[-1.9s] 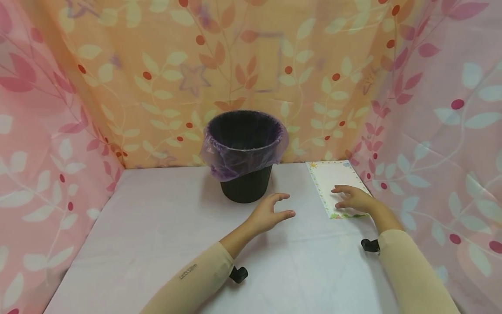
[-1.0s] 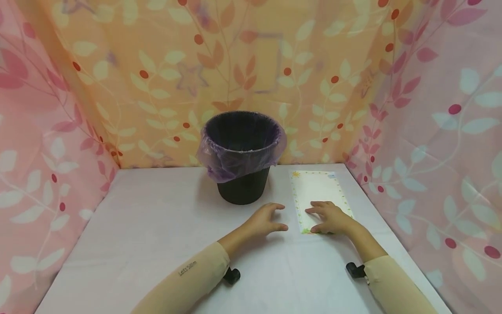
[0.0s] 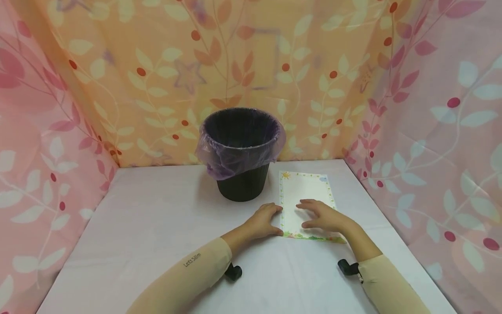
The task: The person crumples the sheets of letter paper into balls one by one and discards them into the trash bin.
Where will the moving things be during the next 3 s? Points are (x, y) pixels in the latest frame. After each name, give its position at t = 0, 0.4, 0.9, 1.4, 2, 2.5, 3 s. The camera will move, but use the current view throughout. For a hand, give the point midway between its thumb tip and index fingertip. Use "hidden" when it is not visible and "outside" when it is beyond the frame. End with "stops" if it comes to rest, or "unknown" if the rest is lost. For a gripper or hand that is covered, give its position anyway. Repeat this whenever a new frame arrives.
left hand: (282, 222) (282, 222) (283, 223) (283, 223) (283, 222) (282, 208) (283, 204)
right hand: (299, 216) (324, 181) (323, 184) (325, 182) (331, 186) (340, 181) (348, 180)

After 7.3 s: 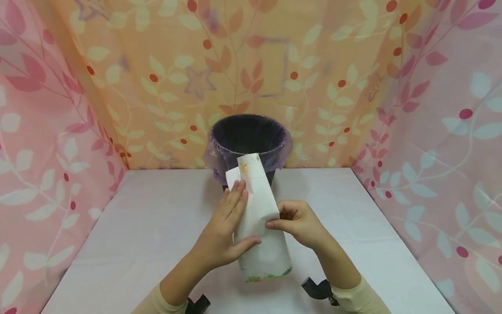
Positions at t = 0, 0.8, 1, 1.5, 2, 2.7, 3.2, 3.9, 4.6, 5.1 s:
white letter paper with colorful border: (257, 218) (253, 218) (253, 222) (252, 223) (261, 226) (250, 227) (250, 232) (254, 225) (244, 211) (252, 214)
left hand: (252, 216) (247, 220) (244, 219) (251, 232) (251, 219) (231, 215) (237, 212) (249, 223) (241, 217) (252, 228)
right hand: (267, 225) (270, 212) (264, 215) (254, 222) (263, 216) (258, 224) (265, 224) (263, 216) (255, 207) (252, 214)

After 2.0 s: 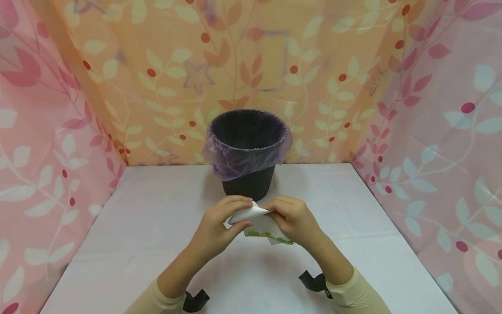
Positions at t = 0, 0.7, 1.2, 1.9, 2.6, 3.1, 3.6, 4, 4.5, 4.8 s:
white letter paper with colorful border: (260, 222) (249, 224) (250, 229) (253, 221) (243, 208) (251, 210) (256, 210) (253, 219) stops
left hand: (250, 215) (230, 212) (237, 208) (248, 220) (240, 214) (251, 225) (242, 213) (248, 218) (250, 222) (247, 218)
right hand: (262, 213) (258, 221) (264, 220) (263, 212) (254, 204) (251, 211) (257, 213) (251, 218) stops

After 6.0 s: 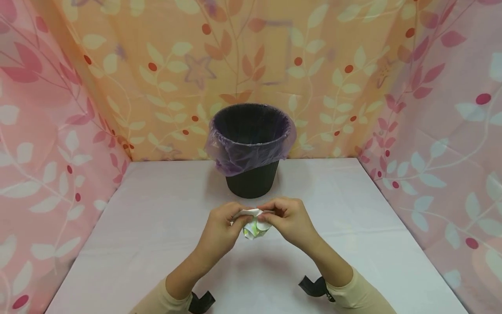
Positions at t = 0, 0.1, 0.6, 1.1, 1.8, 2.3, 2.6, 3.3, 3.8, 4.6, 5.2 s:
white letter paper with colorful border: (254, 222) (254, 222) (259, 210) (249, 216) (258, 211) (257, 214) (253, 221) (250, 218) (249, 216) (255, 213) (258, 213)
right hand: (256, 217) (257, 215) (266, 204) (255, 213) (263, 211) (261, 213) (259, 220) (257, 214) stops

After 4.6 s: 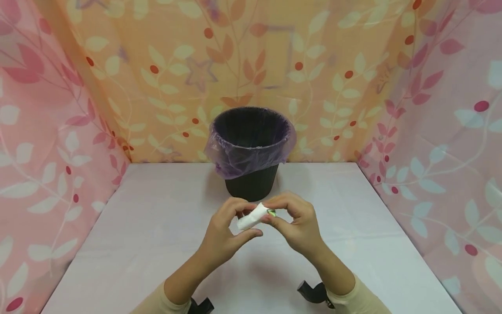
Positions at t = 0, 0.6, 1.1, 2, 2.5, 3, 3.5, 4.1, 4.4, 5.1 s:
white letter paper with colorful border: (254, 216) (257, 216) (255, 223) (253, 213) (253, 216) (252, 230) (250, 202) (243, 205) (247, 211) (252, 211)
left hand: (257, 223) (253, 222) (248, 224) (244, 217) (245, 221) (243, 231) (245, 205) (242, 205) (244, 210) (249, 212)
right hand: (262, 216) (259, 218) (258, 227) (257, 211) (256, 221) (256, 231) (255, 208) (251, 220) (251, 216) (256, 209)

